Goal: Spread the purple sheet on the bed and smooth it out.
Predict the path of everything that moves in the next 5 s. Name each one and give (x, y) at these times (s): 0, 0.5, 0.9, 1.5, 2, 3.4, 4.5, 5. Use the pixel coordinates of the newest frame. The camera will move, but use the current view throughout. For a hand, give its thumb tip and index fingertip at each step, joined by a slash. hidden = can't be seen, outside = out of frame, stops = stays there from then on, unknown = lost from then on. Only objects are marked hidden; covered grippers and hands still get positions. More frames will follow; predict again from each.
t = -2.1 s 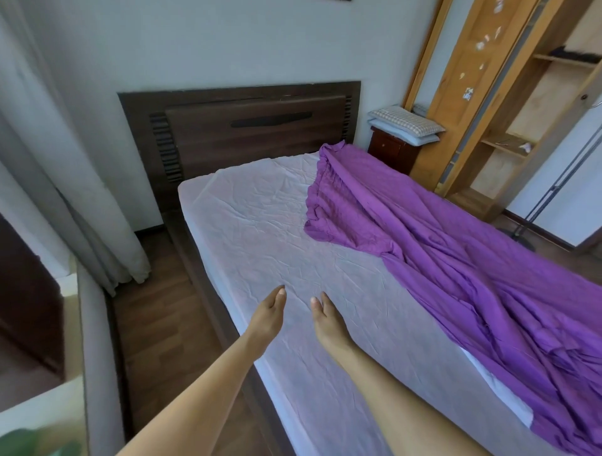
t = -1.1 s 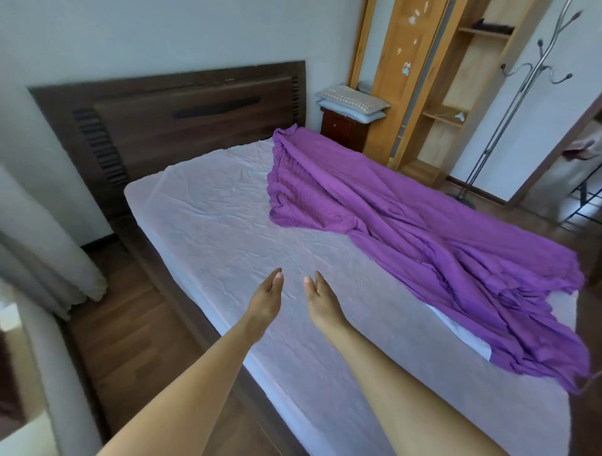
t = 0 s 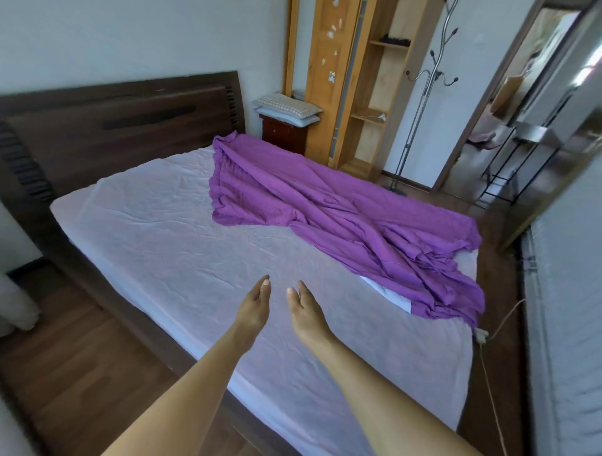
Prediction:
purple quilted sheet: (353, 216) (353, 216) (353, 216) (353, 216) (353, 216) (353, 216) (244, 190) (239, 196)
left hand: (267, 280)/(267, 274) (261, 276)/(264, 269) (234, 253)/(237, 250) (203, 221)/(205, 222) (174, 202)/(179, 203) (179, 224)/(182, 223) (178, 222)/(181, 224) (132, 213)/(132, 212)
right hand: (289, 287)/(299, 279) (283, 280)/(296, 273) (257, 255)/(269, 252) (230, 228)/(240, 227) (199, 210)/(209, 211) (216, 227)/(218, 223) (173, 219)/(172, 225) (198, 246)/(201, 237)

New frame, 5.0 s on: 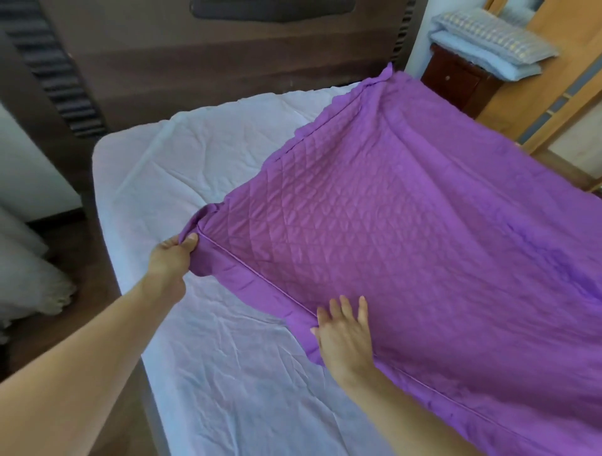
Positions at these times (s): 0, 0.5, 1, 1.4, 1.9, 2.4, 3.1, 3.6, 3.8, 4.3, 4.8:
purple quilted sheet: (470, 273) (425, 256) (304, 208) (268, 209) (262, 181) (244, 165) (251, 131) (275, 152) (277, 152) (281, 149) (275, 139)
left hand: (196, 236)/(198, 227) (163, 213)/(166, 213) (71, 141)/(75, 139) (60, 136)/(65, 134) (52, 108)/(58, 107) (26, 89)/(28, 87) (154, 158)/(162, 166) (169, 195)/(176, 187) (172, 202)/(183, 204) (190, 169)/(189, 173) (183, 166)/(184, 164)
right hand: (316, 350)/(328, 328) (306, 357)/(299, 337) (158, 312)/(156, 297) (151, 295)/(150, 284) (110, 253)/(113, 245) (94, 225)/(101, 225) (185, 150)/(195, 136) (212, 176)/(211, 162) (210, 186)/(211, 175) (239, 187)/(237, 174) (232, 177)/(223, 167)

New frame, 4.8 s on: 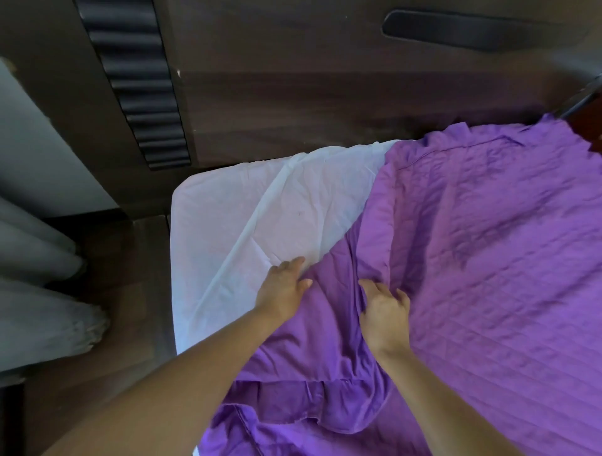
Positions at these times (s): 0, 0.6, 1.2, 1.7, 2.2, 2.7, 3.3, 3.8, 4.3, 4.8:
purple quilted sheet: (480, 310) (502, 323) (516, 325) (485, 310) (409, 278) (363, 235) (371, 214) (293, 247) (299, 199) (286, 211)
left hand: (305, 279)/(302, 264) (343, 273)/(339, 276) (313, 249)/(321, 253) (210, 235)/(222, 229) (153, 219)/(147, 216) (122, 213)/(115, 209) (116, 204)/(106, 193) (116, 202)/(117, 193) (109, 210)/(123, 204) (120, 225)/(127, 199)
right hand: (375, 318)/(362, 291) (409, 342)/(406, 318) (409, 337)/(400, 306) (349, 269)/(333, 224) (265, 240)/(271, 243) (235, 188)/(223, 159) (211, 176)/(206, 170) (208, 176)/(205, 174) (191, 159)/(183, 150) (155, 187)/(168, 198)

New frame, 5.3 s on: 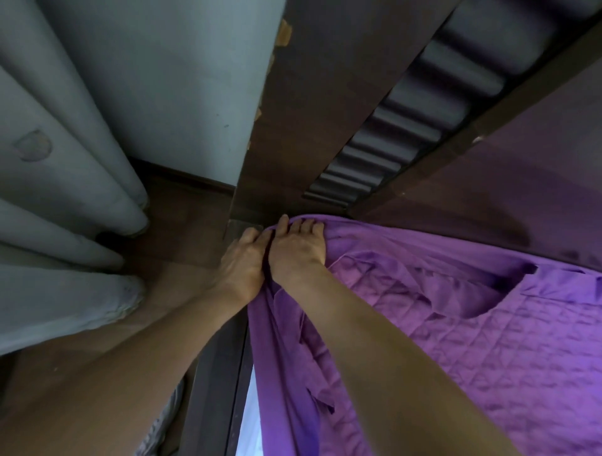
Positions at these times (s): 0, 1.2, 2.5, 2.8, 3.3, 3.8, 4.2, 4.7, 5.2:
purple quilted sheet: (461, 343) (404, 321) (510, 433) (526, 445) (543, 454) outside outside outside outside
left hand: (271, 249)/(274, 219) (207, 333)/(220, 307) (329, 229)/(322, 237) (339, 229)/(324, 224) (348, 244)/(354, 216) (327, 281)/(313, 245) outside/(355, 409) outside outside
right hand: (278, 248)/(289, 211) (259, 273)/(260, 251) (348, 353)/(359, 323) (370, 355)/(379, 326) (382, 349)/(398, 311) outside/(319, 429) outside outside outside

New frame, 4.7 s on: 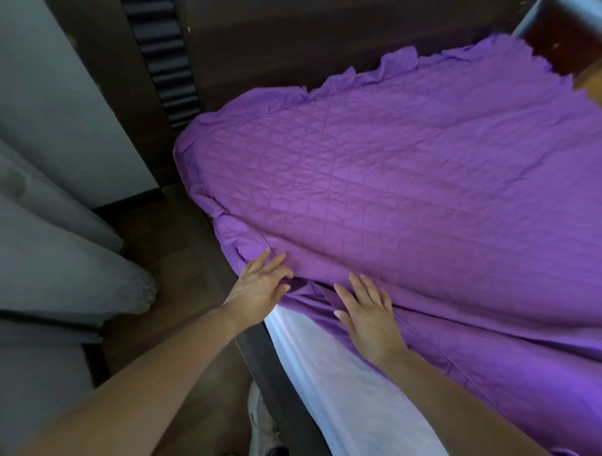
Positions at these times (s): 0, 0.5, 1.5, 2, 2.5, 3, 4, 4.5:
purple quilted sheet: (433, 235) (470, 256) (516, 336) (514, 356) (526, 355) (570, 381) outside outside
left hand: (287, 282)/(292, 271) (323, 322)/(326, 296) (298, 452)/(309, 439) outside/(316, 448) outside/(365, 415) outside outside outside
right hand: (337, 303)/(342, 297) (393, 386)/(404, 349) outside outside outside outside outside outside

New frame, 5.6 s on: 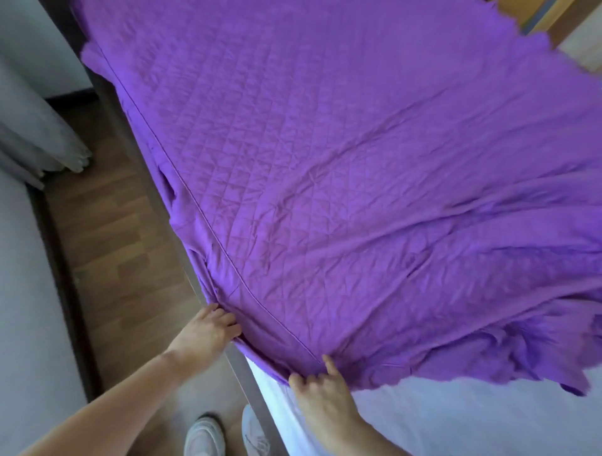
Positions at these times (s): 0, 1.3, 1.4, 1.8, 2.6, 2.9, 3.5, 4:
purple quilted sheet: (367, 169) (403, 220) (408, 224) (401, 219) (488, 202) stops
left hand: (225, 340)/(227, 343) outside/(327, 433) (329, 436)/(331, 415) (336, 430)/(332, 407) outside outside unknown
right hand: (312, 393)/(309, 395) outside outside (436, 449)/(419, 428) outside unknown

